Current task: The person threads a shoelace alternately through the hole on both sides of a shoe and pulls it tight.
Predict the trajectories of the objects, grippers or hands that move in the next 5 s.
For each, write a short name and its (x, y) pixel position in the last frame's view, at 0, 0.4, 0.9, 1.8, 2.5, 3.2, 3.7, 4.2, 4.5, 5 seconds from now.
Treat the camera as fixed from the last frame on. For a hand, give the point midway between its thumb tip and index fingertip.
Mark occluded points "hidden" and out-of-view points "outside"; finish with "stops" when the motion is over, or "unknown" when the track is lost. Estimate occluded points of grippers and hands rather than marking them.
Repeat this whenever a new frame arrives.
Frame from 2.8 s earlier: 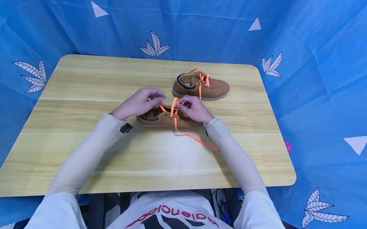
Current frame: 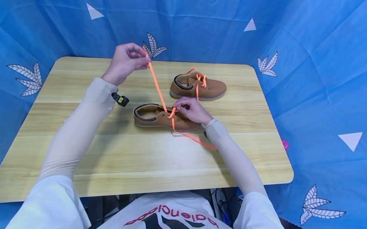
left hand: (145, 56) (137, 78) (141, 100) (141, 108) (162, 124) (170, 126) (161, 108) stops
right hand: (172, 107) (174, 106) (196, 130) unknown

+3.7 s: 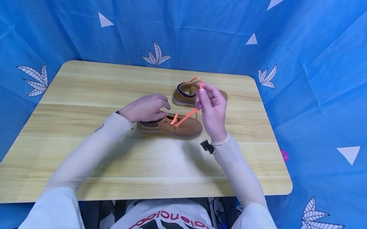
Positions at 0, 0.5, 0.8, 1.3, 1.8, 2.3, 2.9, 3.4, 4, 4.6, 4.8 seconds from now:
left hand: (165, 113) (166, 116) (167, 115) (167, 114) (166, 114) (167, 114) (166, 118) (168, 115) (169, 119) (165, 118) (163, 120)
right hand: (198, 88) (187, 77) (179, 84) (176, 102) (174, 104) (175, 109) (172, 113) (175, 112) (167, 113) stops

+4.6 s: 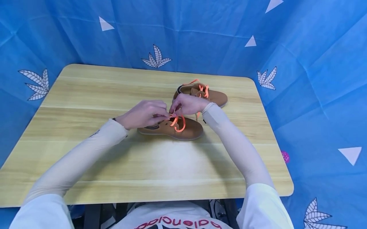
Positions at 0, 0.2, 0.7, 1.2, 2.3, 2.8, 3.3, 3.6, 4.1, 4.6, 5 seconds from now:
orange shoelace: (176, 123) (176, 122) (173, 122) (173, 122) (173, 123) (173, 124) (171, 131) (174, 124) stops
left hand: (165, 120) (163, 123) (160, 138) (161, 147) (158, 157) (161, 161) (162, 162) (163, 161) (163, 160) (151, 130) (156, 139)
right hand: (168, 115) (169, 115) (170, 114) (170, 114) (177, 120) (173, 119) (169, 131) (167, 151) (165, 154) (167, 158) (173, 160)

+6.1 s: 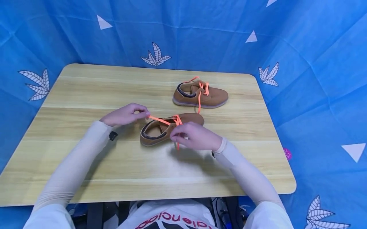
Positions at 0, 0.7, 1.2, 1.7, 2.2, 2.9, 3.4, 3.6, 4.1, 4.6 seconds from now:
orange shoelace: (175, 122) (173, 122) (176, 122) (179, 123) (177, 123) (176, 129) (175, 130) (175, 131) (175, 123) (176, 120)
left hand: (146, 116) (138, 101) (150, 96) (166, 121) (165, 117) (166, 116) (166, 117) (166, 116) (164, 113) (152, 108)
right hand: (168, 140) (138, 98) (153, 89) (172, 91) (172, 113) (170, 118) (169, 119) (168, 119) (170, 115) (178, 112)

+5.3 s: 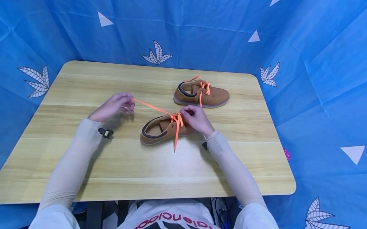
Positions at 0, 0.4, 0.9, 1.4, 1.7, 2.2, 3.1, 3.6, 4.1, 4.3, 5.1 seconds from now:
left hand: (129, 99) (122, 93) (124, 88) (125, 93) (126, 90) (151, 105) (171, 135) (169, 113) (172, 120) (171, 122) (166, 126)
right hand: (179, 112) (178, 112) (180, 112) (184, 127) (175, 141) (173, 145) (173, 129) (171, 127) (172, 127) (172, 128) (171, 135)

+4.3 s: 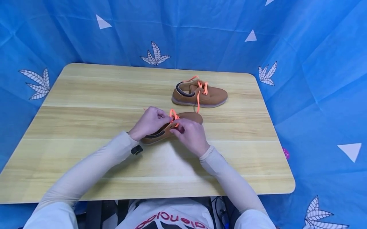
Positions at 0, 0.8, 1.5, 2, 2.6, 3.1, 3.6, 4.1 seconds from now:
left hand: (169, 121) (164, 126) (156, 138) (156, 138) (156, 137) (149, 129) (148, 135) (152, 130)
right hand: (169, 127) (168, 134) (170, 149) (171, 162) (169, 168) (177, 147) (190, 124) (194, 123)

